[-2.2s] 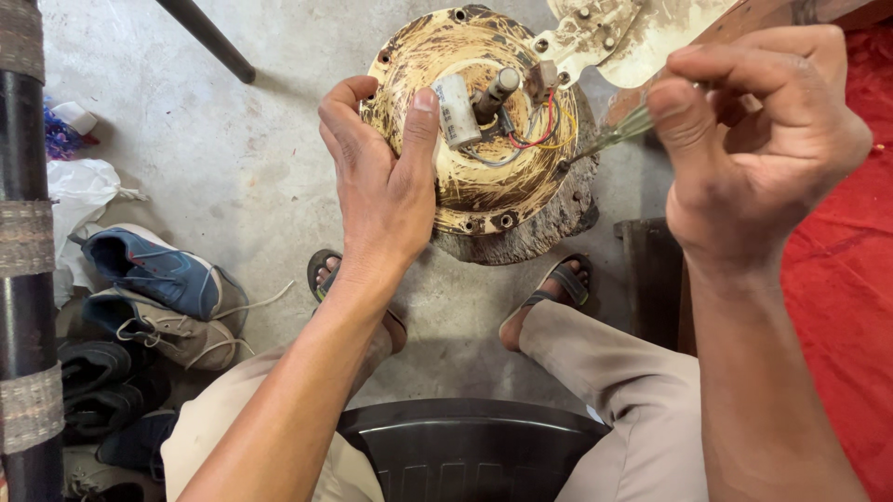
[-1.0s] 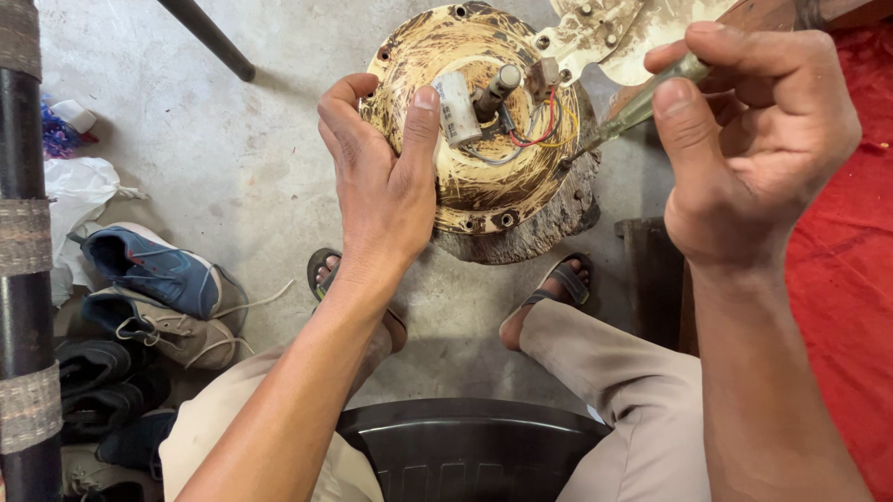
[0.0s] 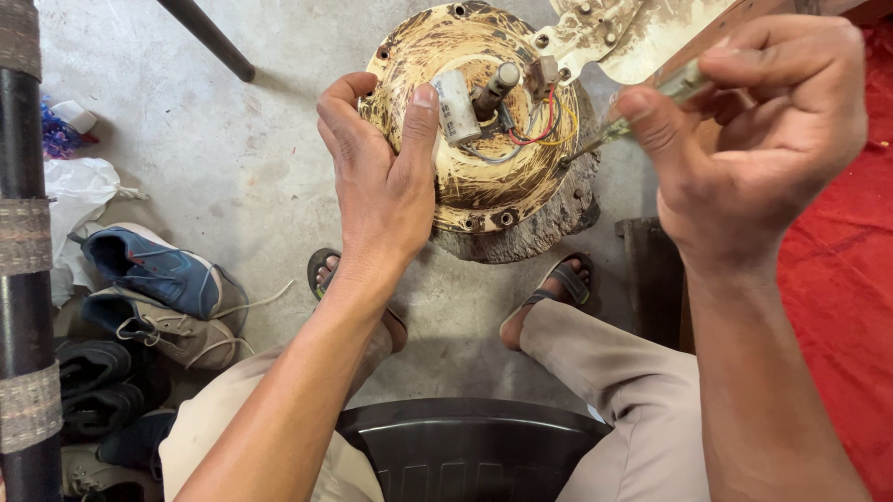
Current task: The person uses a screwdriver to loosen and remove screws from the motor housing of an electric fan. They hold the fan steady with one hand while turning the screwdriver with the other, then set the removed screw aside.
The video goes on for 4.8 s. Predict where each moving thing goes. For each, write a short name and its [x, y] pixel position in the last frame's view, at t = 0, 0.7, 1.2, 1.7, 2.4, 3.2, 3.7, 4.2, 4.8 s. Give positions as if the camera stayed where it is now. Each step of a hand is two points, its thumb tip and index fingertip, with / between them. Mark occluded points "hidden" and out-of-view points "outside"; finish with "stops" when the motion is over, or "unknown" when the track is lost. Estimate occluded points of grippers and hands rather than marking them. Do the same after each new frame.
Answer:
screwdriver with clear greenish handle: [628, 121] [637, 113] [633, 114] [633, 126] [644, 125] [659, 125] [650, 121] [642, 112] [640, 108]
right hand: [644, 101]/[727, 75] [660, 86]/[729, 66] [664, 83]/[710, 60] [661, 87]/[721, 80] [672, 86]/[717, 53] [712, 109]/[712, 72] [678, 72]/[702, 55] [696, 87]/[733, 57] [665, 85]/[738, 63]

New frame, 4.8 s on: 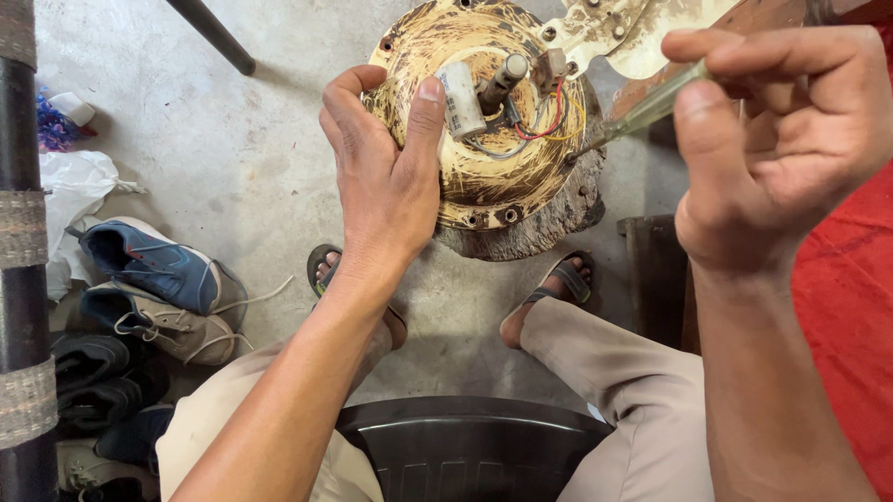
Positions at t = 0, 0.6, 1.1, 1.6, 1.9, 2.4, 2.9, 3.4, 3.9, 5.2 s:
screwdriver with clear greenish handle: [647, 110] [634, 118] [640, 119] [636, 125] [650, 104] [641, 96] [646, 101] [652, 97] [644, 112] [617, 123]
right hand: [674, 87]/[748, 66] [654, 101]/[729, 79] [668, 98]/[735, 66] [656, 91]/[724, 60] [674, 75]/[745, 50] [655, 84]/[721, 52] [664, 79]/[713, 57] [685, 70]/[719, 43] [685, 93]/[714, 61] [636, 98]/[703, 72]

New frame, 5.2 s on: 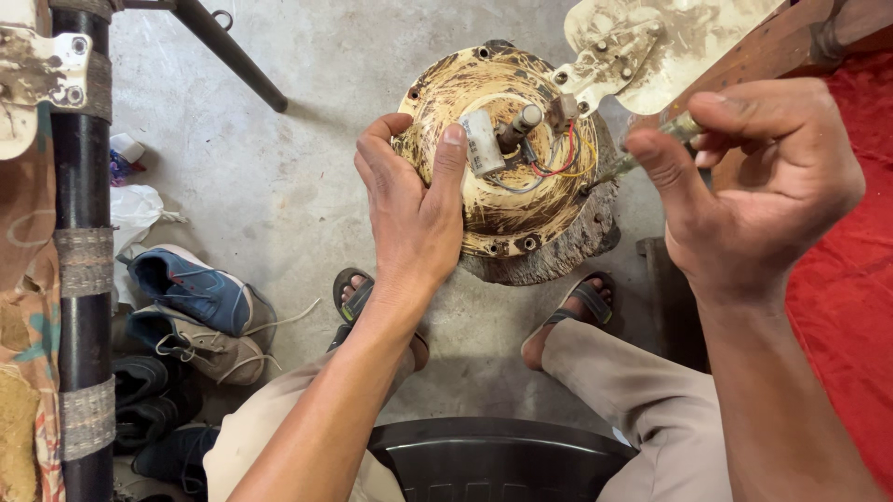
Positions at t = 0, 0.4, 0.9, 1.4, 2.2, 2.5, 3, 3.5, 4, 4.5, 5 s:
screwdriver with clear greenish handle: [628, 160] [659, 141] [648, 140] [645, 121] [639, 165] [629, 178] [620, 181] [705, 160] [647, 187] [640, 182] [670, 166]
cream ceiling fan motor with one blade: [495, 152] [494, 150] [493, 148] [497, 147] [501, 155] [498, 152] [496, 153] [509, 163] [512, 173] stops
small metal screw: [583, 190] [584, 190] [583, 187] [587, 187] [585, 179] [584, 182] [585, 185] [585, 192] [586, 199] [586, 190] [603, 171]
left hand: [454, 129]/[399, 120] [455, 127]/[399, 120] [451, 129]/[398, 121] [458, 129]/[400, 121] [464, 130]/[402, 117] [464, 128]/[401, 115] [467, 129]/[400, 114] [579, 228]/[574, 219] [564, 229]/[562, 215] [571, 233]/[565, 211] [572, 228]/[569, 202]
right hand: [644, 139]/[707, 115] [644, 143]/[704, 115] [627, 147]/[681, 109] [647, 117]/[701, 90] [591, 178]/[608, 149] [580, 188]/[603, 177] [585, 197]/[599, 176] [711, 110]/[690, 117] [590, 207]/[603, 185] [587, 198]/[601, 178] [607, 176]/[613, 166]

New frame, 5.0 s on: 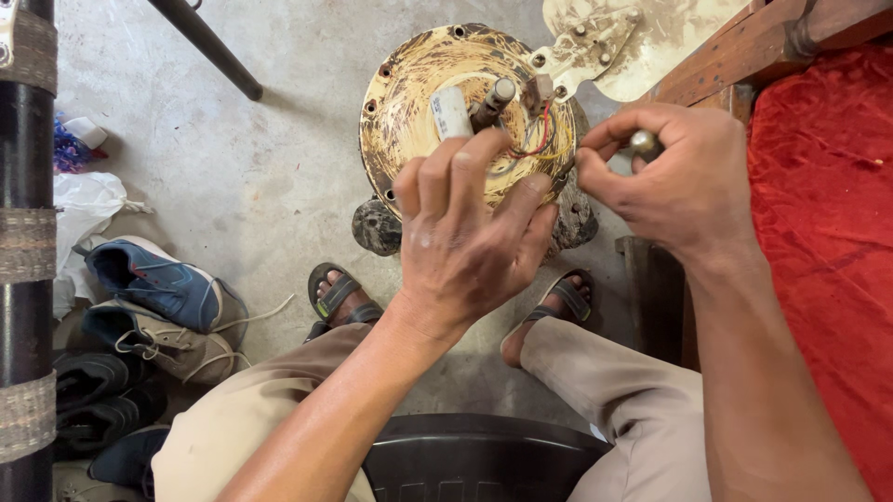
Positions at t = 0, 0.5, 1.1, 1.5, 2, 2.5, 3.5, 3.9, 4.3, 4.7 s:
screwdriver with clear greenish handle: [643, 145] [645, 157] [660, 173] [649, 145] [723, 220] [703, 278] [416, 163] [352, 145] [614, 185] [735, 228]
cream ceiling fan motor with one blade: [467, 132] [467, 132] [467, 132] [467, 132] [467, 132] [467, 132] [797, 299] [815, 305] [721, 255] [574, 206]
small metal screw: [578, 151] [562, 163] [524, 151] [510, 136] [495, 111] [648, 225] hidden hidden hidden hidden
left hand: [546, 207]/[542, 180] [553, 192]/[539, 154] [528, 172]/[511, 141] [515, 154]/[498, 123] [505, 132]/[496, 109] [638, 235]/[652, 208] [751, 312]/[774, 237] [777, 318]/[794, 243] [690, 247]/[683, 205] [539, 213]/[533, 153]
right hand: [582, 156]/[588, 146] [570, 172]/[577, 161] [655, 102]/[609, 130] [596, 141]/[580, 136] [666, 185]/[667, 175] [648, 223]/[665, 197] [385, 174]/[381, 169] [354, 135]/[347, 130] [594, 200]/[570, 186] [802, 173]/[764, 167]

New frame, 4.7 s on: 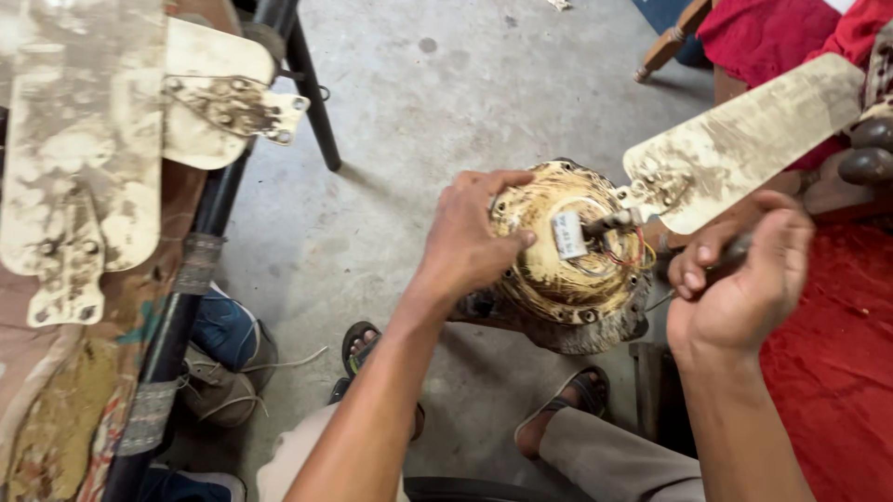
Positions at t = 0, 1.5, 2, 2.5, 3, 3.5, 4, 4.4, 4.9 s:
screwdriver with clear greenish handle: [719, 261] [596, 187] [687, 131] [656, 113] [657, 117] [651, 120] [644, 111] stops
cream ceiling fan motor with one blade: [568, 244] [504, 226] [490, 211] [495, 209] stops
left hand: [531, 238]/[526, 179] [442, 178]/[428, 174] [441, 155]/[402, 123] [452, 162]/[421, 130] stops
right hand: [782, 212]/[746, 203] [577, 194]/[562, 192] [739, 77]/[702, 98] [708, 79]/[687, 82] [702, 85]/[676, 99] [730, 86]/[665, 104] [681, 84]/[723, 72] [673, 89]/[727, 64] [661, 91]/[732, 78]

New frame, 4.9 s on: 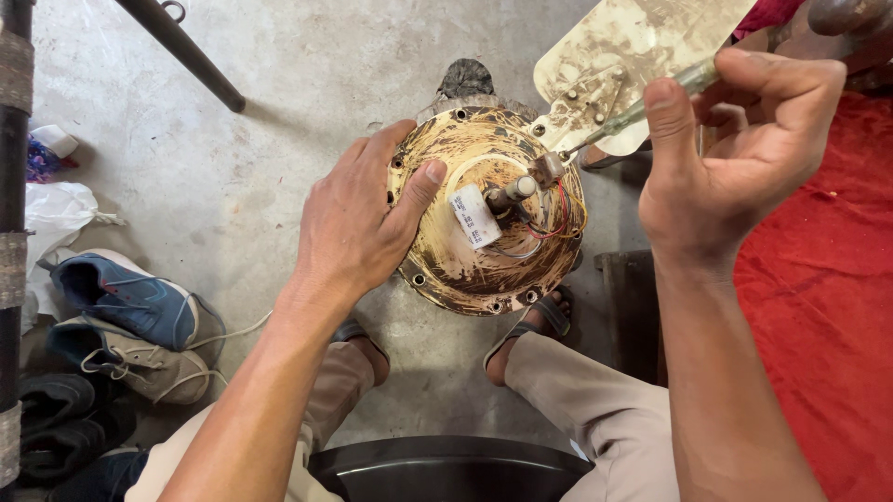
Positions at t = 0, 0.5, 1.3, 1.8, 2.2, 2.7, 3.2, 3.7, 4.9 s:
right hand: [652, 89]/[724, 77] [645, 93]/[725, 81] [650, 91]/[726, 60] [642, 95]/[728, 84] [628, 98]/[715, 84] [659, 96]/[710, 85] [648, 92]/[696, 55] [649, 91]/[694, 64] [640, 97]/[726, 81]

